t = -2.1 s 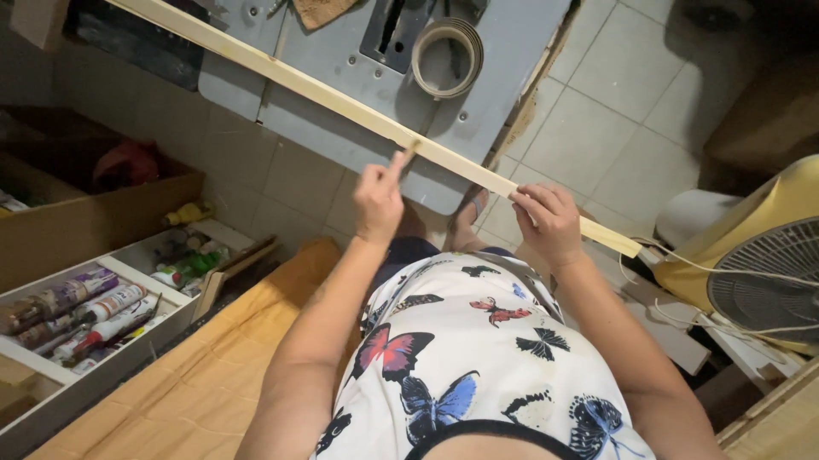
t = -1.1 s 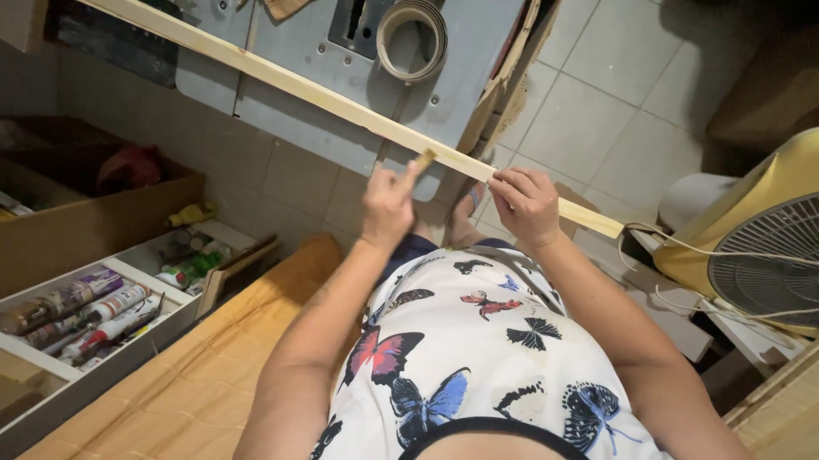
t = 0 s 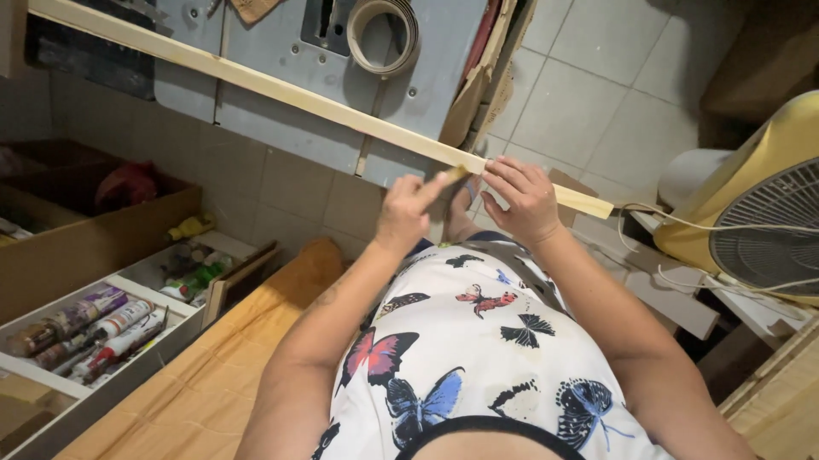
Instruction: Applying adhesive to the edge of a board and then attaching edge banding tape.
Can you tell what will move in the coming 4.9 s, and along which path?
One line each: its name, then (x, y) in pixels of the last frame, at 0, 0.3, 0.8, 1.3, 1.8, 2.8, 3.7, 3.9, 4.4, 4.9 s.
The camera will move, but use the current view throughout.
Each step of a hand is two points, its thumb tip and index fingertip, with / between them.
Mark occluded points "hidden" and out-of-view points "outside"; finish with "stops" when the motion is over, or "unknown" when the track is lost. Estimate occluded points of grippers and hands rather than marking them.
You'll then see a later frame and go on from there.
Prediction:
flat glue spreader stick: (452, 176) (467, 171) (455, 173) (453, 172) (413, 159) (391, 151) (348, 141) (406, 164) (377, 155) (376, 148)
left hand: (418, 198)/(442, 173) (432, 192)/(457, 170) (427, 196)/(450, 174) (418, 198)/(440, 171) (392, 184)/(406, 159) (373, 174)/(384, 151) (350, 159)/(352, 152) (389, 171)/(392, 167) (370, 167)/(375, 168) (365, 158)/(367, 158)
right hand: (483, 192)/(482, 176) (484, 192)/(481, 176) (481, 190)/(487, 175) (481, 183)/(487, 172) (481, 175)/(485, 155) (461, 175)/(468, 161) (467, 175)/(474, 163) (466, 175)/(474, 164) (469, 175)/(476, 164) (473, 173)/(480, 163)

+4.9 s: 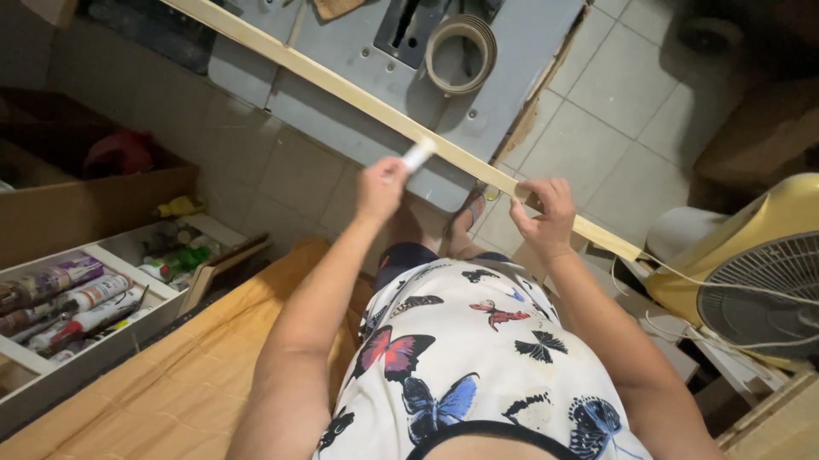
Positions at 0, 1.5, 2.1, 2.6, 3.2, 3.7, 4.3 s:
flat glue spreader stick: (416, 157) (354, 106) (426, 154) (469, 179) (507, 195) (504, 187) (475, 180)
left hand: (403, 165)/(404, 165) (350, 132)/(350, 111) (408, 172)/(422, 154) (442, 194)/(462, 178) (477, 209)/(502, 193) (472, 203)/(497, 187) (444, 197)/(468, 179)

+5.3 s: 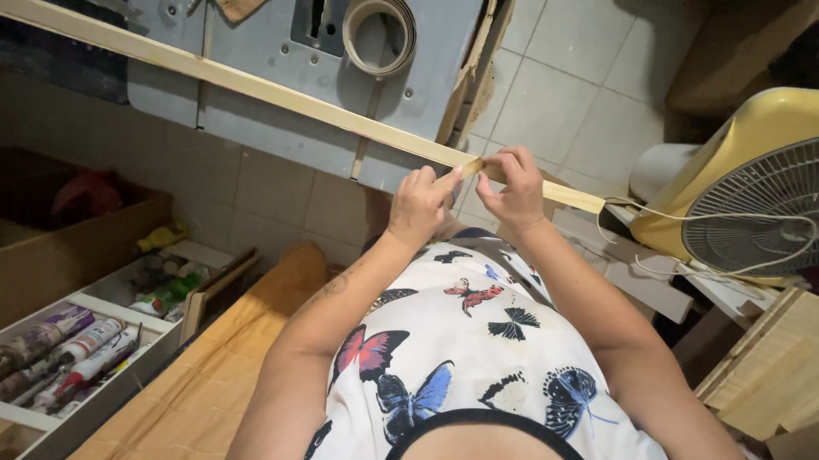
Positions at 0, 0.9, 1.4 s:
flat glue spreader stick: (467, 170) (384, 145) (408, 158)
left hand: (440, 191)/(463, 169) (368, 169)/(379, 147) (377, 183)/(400, 158)
right hand: (481, 173)/(487, 163) (464, 178)/(480, 149) (460, 173)/(466, 157)

